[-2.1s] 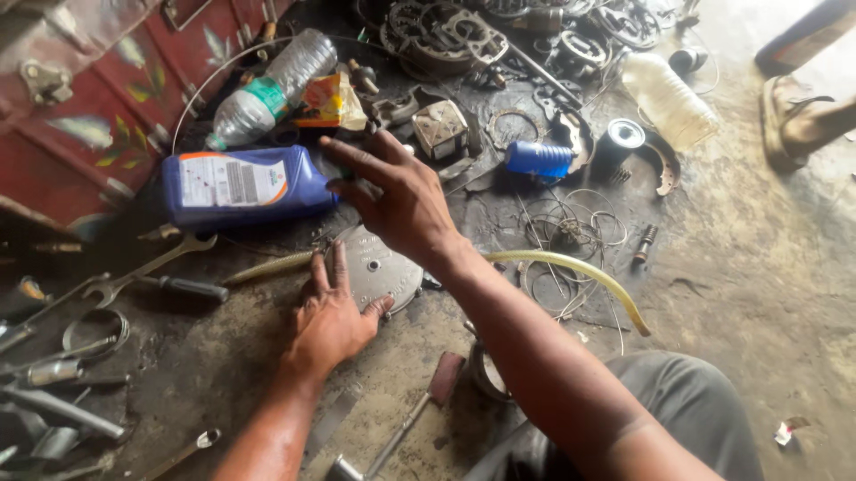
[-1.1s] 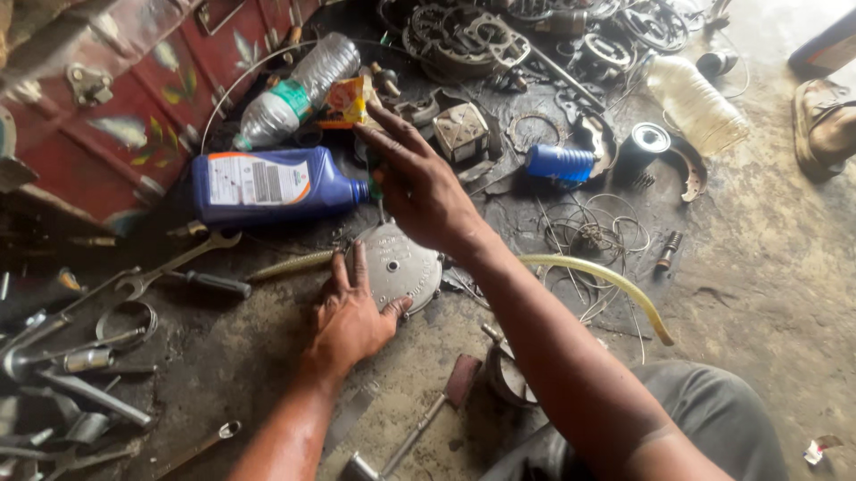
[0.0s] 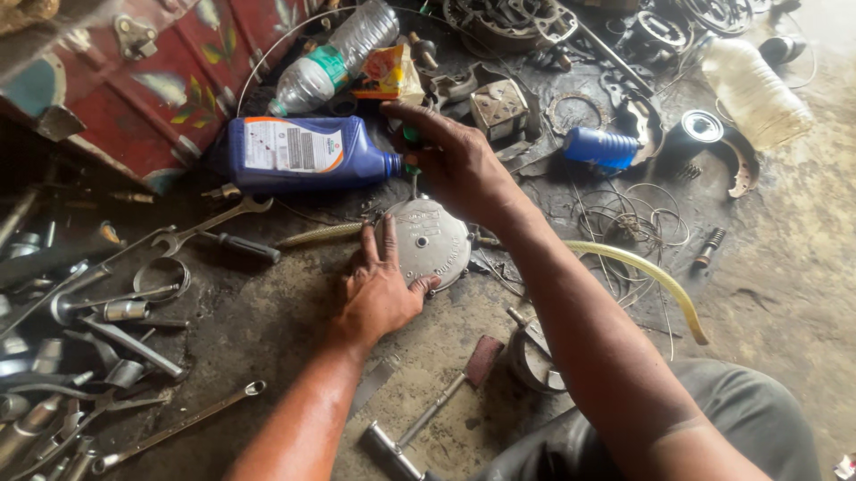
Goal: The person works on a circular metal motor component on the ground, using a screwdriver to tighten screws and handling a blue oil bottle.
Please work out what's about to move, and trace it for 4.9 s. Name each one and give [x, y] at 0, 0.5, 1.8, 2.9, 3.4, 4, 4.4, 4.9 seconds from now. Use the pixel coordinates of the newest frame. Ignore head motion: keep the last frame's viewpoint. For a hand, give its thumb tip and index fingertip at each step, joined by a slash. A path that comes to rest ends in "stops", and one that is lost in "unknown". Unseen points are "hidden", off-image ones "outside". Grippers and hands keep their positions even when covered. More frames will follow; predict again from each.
green-handled screwdriver: [412, 160] [414, 161] [390, 161] [376, 170] stops
right hand: [416, 148]/[391, 102] [424, 144]/[403, 85] [388, 167]/[380, 102] [384, 181]/[358, 126] [384, 183]/[351, 130] [363, 182]/[347, 125] [367, 178]/[360, 120] [361, 186]/[351, 128]

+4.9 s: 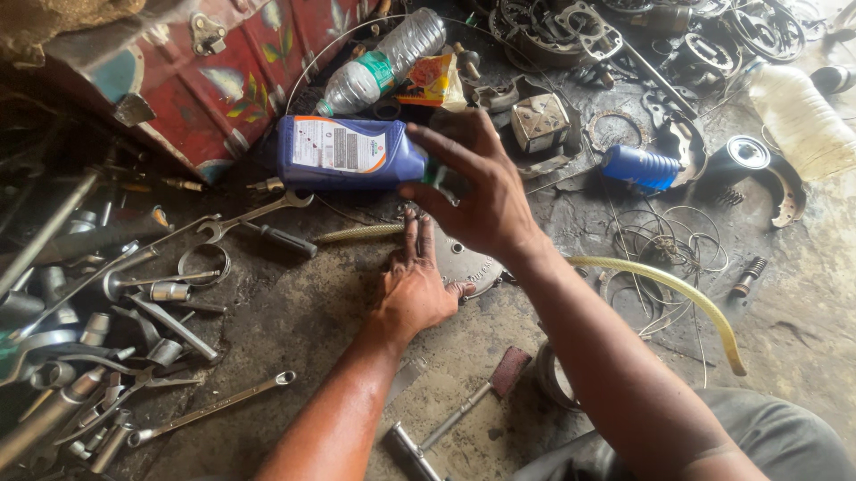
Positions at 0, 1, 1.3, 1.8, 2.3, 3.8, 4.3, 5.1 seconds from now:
right hand: [412, 188]/[410, 130] [412, 178]/[414, 129] [415, 178]/[405, 128] [419, 170]/[424, 110] [407, 180]/[415, 107] [420, 178]/[424, 122] [408, 191]/[411, 121] [410, 186]/[411, 122]

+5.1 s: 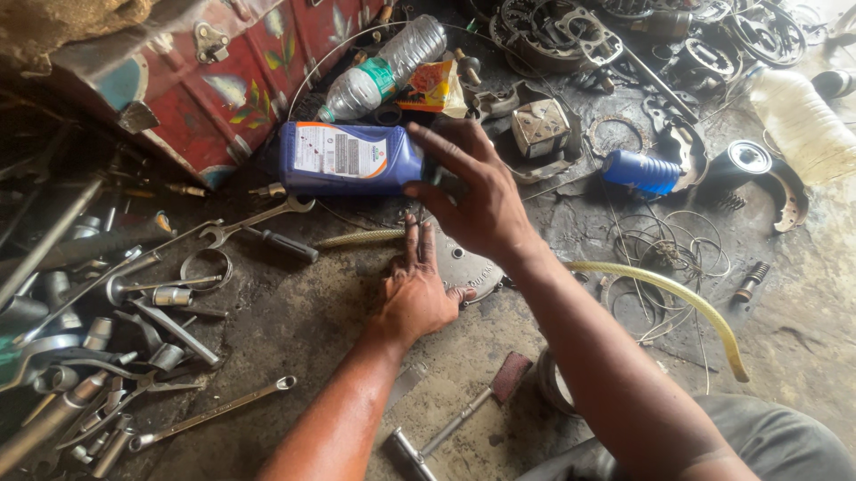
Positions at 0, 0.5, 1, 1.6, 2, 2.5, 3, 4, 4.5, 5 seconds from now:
round metal motor component with hoses: [457, 257] [459, 257] [459, 257] [457, 258] [447, 262] [451, 257] [443, 259] [423, 266] stops
green-handled screwdriver: [429, 176] [424, 179] [424, 179] [419, 177] [414, 179] [527, 227] [499, 258] [502, 209] [501, 207] [496, 201]
left hand: [474, 291]/[418, 215] [471, 292]/[418, 214] [471, 293]/[418, 215] [475, 292]/[418, 215] [475, 293]/[417, 217] [466, 334]/[444, 230] [453, 318]/[425, 214] [450, 332]/[460, 228] [456, 340]/[464, 236] [457, 337]/[464, 237]
right hand: [410, 191]/[411, 128] [416, 186]/[407, 129] [423, 184]/[399, 152] [419, 185]/[398, 141] [407, 184]/[403, 127] [531, 244]/[527, 201] [501, 273]/[493, 241] [495, 208]/[503, 150] [489, 213]/[490, 157] [492, 200]/[501, 137]

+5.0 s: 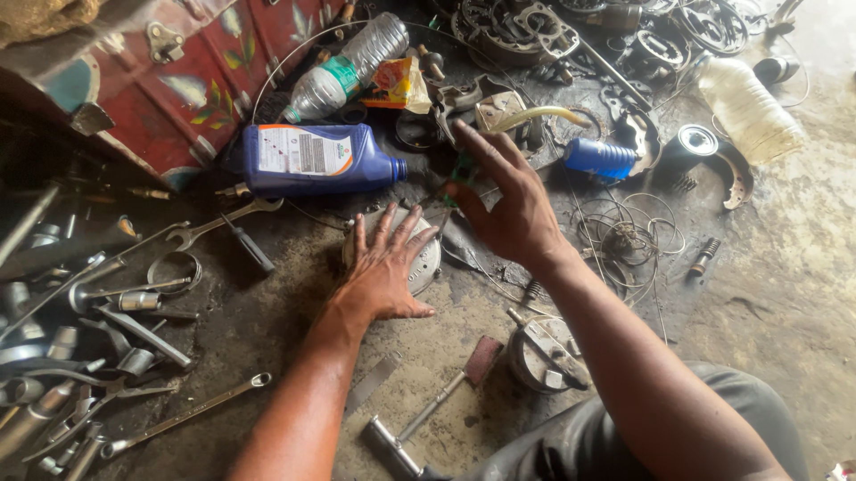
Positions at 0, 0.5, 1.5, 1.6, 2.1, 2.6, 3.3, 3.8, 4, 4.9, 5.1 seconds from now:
green-handled screwdriver: [456, 186] [457, 186] [455, 192] [455, 187] [454, 201] [459, 201] [451, 202] [461, 201] stops
right hand: [453, 185]/[457, 124] [454, 182]/[452, 122] [454, 181]/[449, 137] [458, 183]/[450, 135] [454, 185]/[446, 157] [452, 190]/[459, 155] [455, 202]/[446, 161] [462, 195]/[466, 154] [459, 197]/[471, 158] [459, 191]/[457, 167] [458, 184]/[458, 167]

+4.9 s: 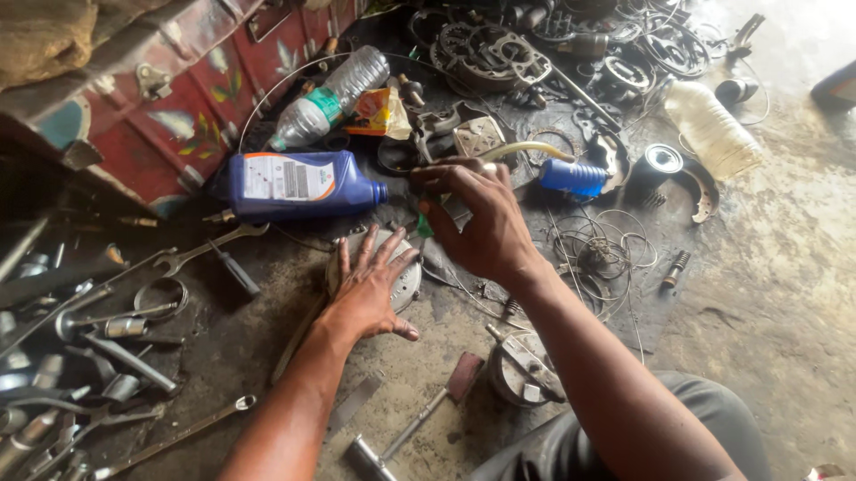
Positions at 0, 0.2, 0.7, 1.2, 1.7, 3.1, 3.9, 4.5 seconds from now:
left hand: [412, 347]/[414, 250] [415, 346]/[415, 249] [420, 343]/[418, 247] [424, 338]/[423, 249] stops
right hand: [424, 208]/[420, 186] [422, 202]/[422, 186] [424, 199]/[438, 188] [444, 209]/[444, 195] [436, 202]/[437, 182] [436, 202]/[437, 184] [437, 198]/[435, 177] [429, 198]/[433, 169]

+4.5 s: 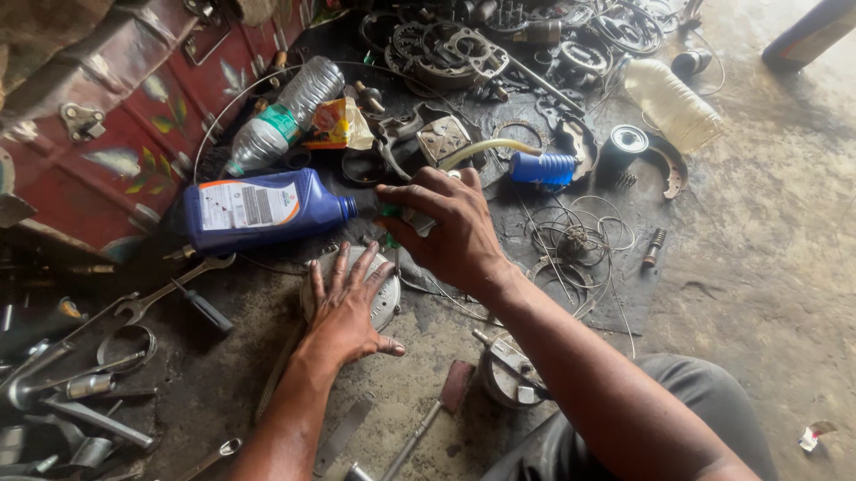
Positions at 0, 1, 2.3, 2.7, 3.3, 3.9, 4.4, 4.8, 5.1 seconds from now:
right hand: [378, 221]/[378, 190] [381, 236]/[362, 211] [382, 228]/[379, 183] [382, 230]/[365, 181] [374, 231]/[368, 197] [377, 234]/[370, 189] [378, 231]/[367, 189] [386, 221]/[362, 182] [367, 245]/[362, 195]

